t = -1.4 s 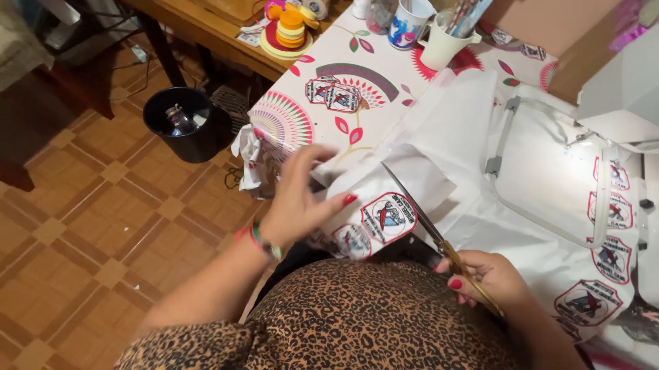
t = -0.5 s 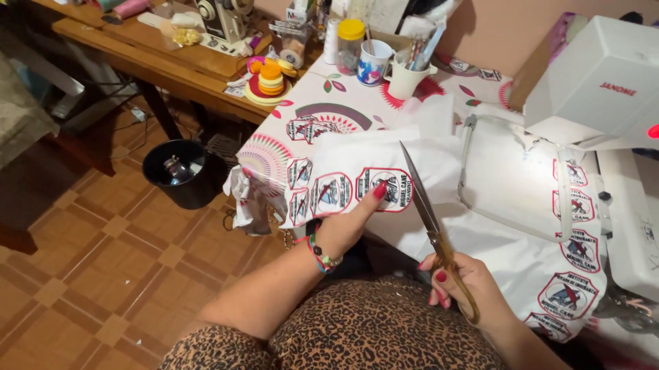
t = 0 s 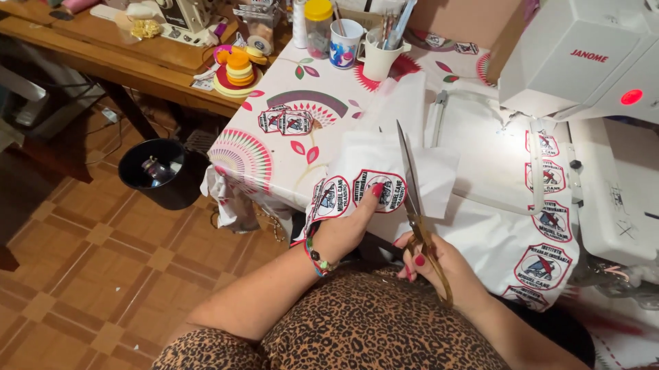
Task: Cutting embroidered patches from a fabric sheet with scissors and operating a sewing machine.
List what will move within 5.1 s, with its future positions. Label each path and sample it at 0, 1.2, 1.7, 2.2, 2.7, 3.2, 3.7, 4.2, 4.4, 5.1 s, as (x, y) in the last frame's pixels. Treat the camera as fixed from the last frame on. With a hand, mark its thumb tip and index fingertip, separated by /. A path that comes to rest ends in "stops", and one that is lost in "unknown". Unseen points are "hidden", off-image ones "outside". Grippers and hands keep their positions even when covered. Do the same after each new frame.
gold-handled scissors: (419, 221) (421, 223) (421, 224) (422, 231) (420, 238) (420, 236) (420, 239) stops
fabric strip of embroidered patches: (350, 193) (346, 193) (344, 193) (339, 193) (333, 195) (336, 200) (338, 200) (335, 197) (335, 195) (334, 188)
single embroidered patch on white fabric offcut: hidden (312, 185) (309, 180) (311, 181) (314, 181) (318, 180) (321, 174) (320, 171) (322, 170) (324, 160)
left hand: (379, 189)/(370, 163) (378, 195)/(377, 185) (376, 195)/(378, 197) (372, 198)/(375, 172) (371, 202)/(370, 225) (374, 211)/(377, 231) (377, 211)/(374, 229) (368, 213)/(368, 210) (368, 211)/(362, 221) (363, 209)/(366, 193)
right hand: (412, 256)/(397, 248) (413, 257)/(402, 249) (416, 258)/(405, 253) (420, 264)/(408, 260) (421, 269)/(411, 265) (418, 270)/(409, 263) (417, 272)/(408, 260) (419, 274)/(410, 267) stops

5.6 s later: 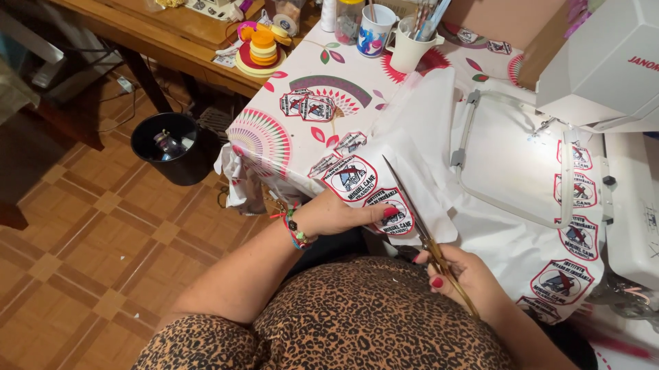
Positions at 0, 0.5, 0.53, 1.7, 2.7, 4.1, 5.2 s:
fabric strip of embroidered patches: (358, 183) (358, 184) (358, 184) (365, 184) (367, 186) (375, 186) (383, 192)
single embroidered patch on white fabric offcut: (351, 144) (352, 149) (352, 149) (363, 127) (366, 125) (370, 134) (386, 121)
left hand: (389, 211)/(396, 194) (388, 213)/(396, 196) (388, 212)/(396, 194) (394, 207)/(384, 203) (399, 211)/(394, 204) (388, 196)/(387, 159) (398, 202)/(396, 169)
right hand: (431, 278)/(417, 264) (430, 277)/(418, 269) (430, 276)/(418, 269) (427, 273)/(411, 260) (430, 270)/(416, 262) (432, 274)/(422, 269) (428, 271)/(414, 251)

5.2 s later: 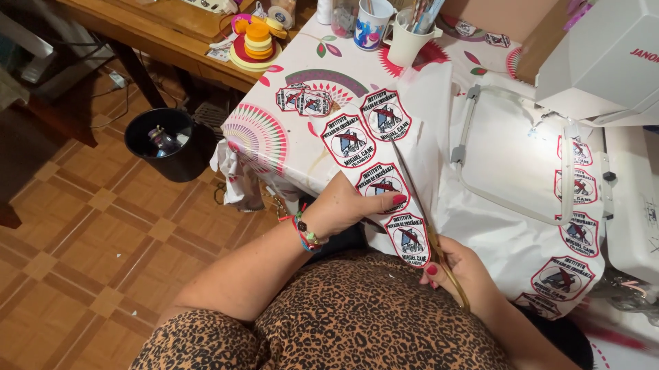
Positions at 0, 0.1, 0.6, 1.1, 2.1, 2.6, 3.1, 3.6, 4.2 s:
fabric strip of embroidered patches: (382, 187) (382, 187) (382, 188) (380, 189) (390, 199) (392, 201) (396, 210) (398, 211) (398, 228)
single embroidered patch on white fabric offcut: (385, 115) (385, 115) (385, 117) (386, 117) (401, 124) (399, 123) (411, 133) (414, 134) (422, 152)
left hand: (398, 198)/(395, 164) (398, 198)/(395, 161) (398, 200)/(397, 164) (395, 200)/(395, 167) (396, 184)/(398, 164) (395, 184)/(399, 162) (401, 196)/(402, 185) (403, 197)/(406, 184) (391, 179)/(387, 182)
right hand: (427, 267)/(413, 247) (428, 266)/(413, 250) (429, 265)/(417, 258) (427, 265)/(417, 255) (427, 263)/(416, 258) (419, 263)/(415, 258) (419, 256)/(409, 236) (414, 258)/(409, 240) (429, 262)/(413, 240)

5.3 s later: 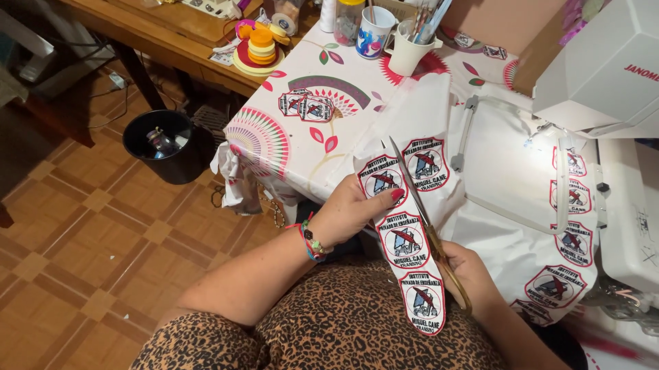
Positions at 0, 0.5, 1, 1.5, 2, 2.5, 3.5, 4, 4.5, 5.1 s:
gold-handled scissors: (428, 228) (429, 229) (429, 225) (434, 225) (431, 226) (432, 225) (428, 223) (399, 144) (390, 88) (448, 149)
fabric strip of embroidered patches: (403, 242) (403, 241) (406, 247) (412, 247) (410, 248) (413, 254) (411, 260) (377, 183) (360, 115) (355, 219)
single embroidered patch on white fabric offcut: (425, 164) (425, 164) (433, 172) (437, 172) (433, 171) (439, 179) (438, 189) hidden hidden (364, 105)
left hand: (398, 193)/(405, 185) (397, 194)/(404, 188) (400, 185)/(405, 179) (408, 185)/(413, 181) (404, 185)/(411, 180) (410, 194)/(419, 188) (401, 188)/(401, 194) (369, 102)/(367, 104) (377, 94)/(368, 83) (381, 216)/(382, 197)
right hand: (423, 261)/(413, 247) (422, 264)/(413, 247) (423, 260)/(413, 243) (418, 260)/(412, 238) (421, 260)/(413, 247) (419, 262)/(417, 249) (418, 257)/(417, 249) (394, 175)/(395, 186) (377, 112)/(379, 125) (410, 190)/(425, 170)

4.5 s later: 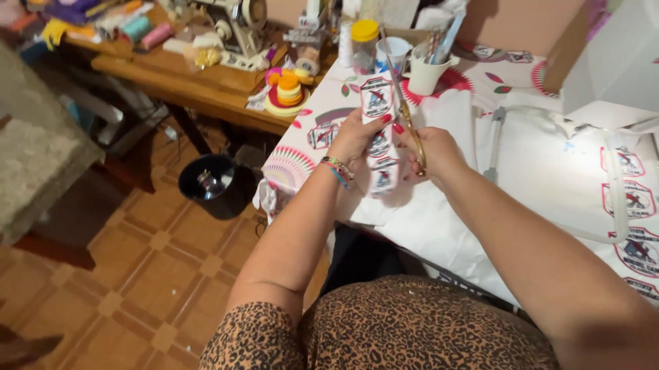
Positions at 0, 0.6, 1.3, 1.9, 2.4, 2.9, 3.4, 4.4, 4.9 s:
gold-handled scissors: (405, 111) (467, 162) (481, 279) (468, 270) (467, 269) (465, 262) (463, 258) stops
fabric strip of embroidered patches: (380, 139) (382, 239) (398, 241) (401, 253) (400, 253) (401, 250) (400, 251) (409, 250) (417, 251)
left hand: (394, 118)/(385, 109) (407, 234)/(406, 216) (411, 217)/(405, 218) (423, 235)/(418, 232) (425, 235)/(418, 233) (424, 229)/(424, 226) (427, 225)/(419, 231) (431, 219)/(432, 223) (432, 220)/(434, 219)
right hand: (395, 135)/(399, 146) (434, 207)/(447, 185) (489, 333)/(471, 293) (475, 307)/(461, 288) (475, 307)/(459, 283) (467, 296)/(453, 287) (466, 295)/(454, 287) (461, 286)/(447, 280) (461, 287)/(447, 279)

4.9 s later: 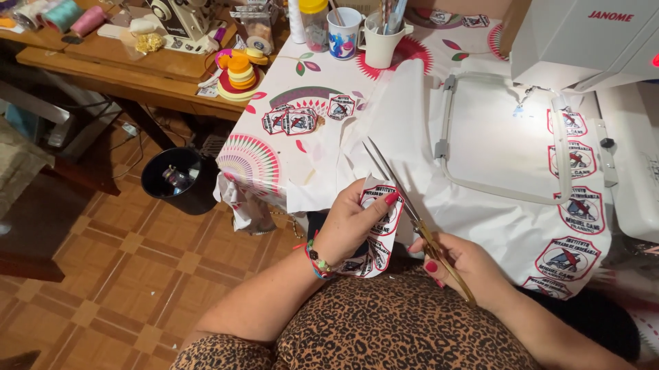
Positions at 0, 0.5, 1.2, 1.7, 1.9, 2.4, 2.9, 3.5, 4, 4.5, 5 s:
gold-handled scissors: (422, 228) (415, 221) (411, 216) (409, 217) (411, 217) (392, 178) (316, 164) (359, 139) (413, 136) (392, 167) (363, 212)
fabric strip of embroidered patches: (378, 230) (380, 227) (381, 226) (378, 226) (379, 227) (353, 208) (288, 199) (311, 230) (332, 197) (303, 215) (280, 193)
left hand: (391, 197)/(392, 196) (391, 194)/(391, 200) (389, 192)/(390, 195) (383, 193)/(385, 194) (383, 194)/(386, 192) (357, 190)/(350, 175) (293, 168)/(286, 162) (324, 210)/(319, 203) (388, 251)/(363, 224) (349, 190)/(350, 195) (326, 198)/(319, 157)
right hand: (424, 260)/(412, 253) (413, 255)/(410, 249) (410, 251)/(403, 240) (407, 249)/(403, 244) (411, 249)/(406, 244) (395, 207)/(390, 218) (307, 169)/(313, 193) (335, 190)/(345, 170) (359, 187)/(370, 170) (355, 221)/(363, 215) (362, 247)/(355, 233)

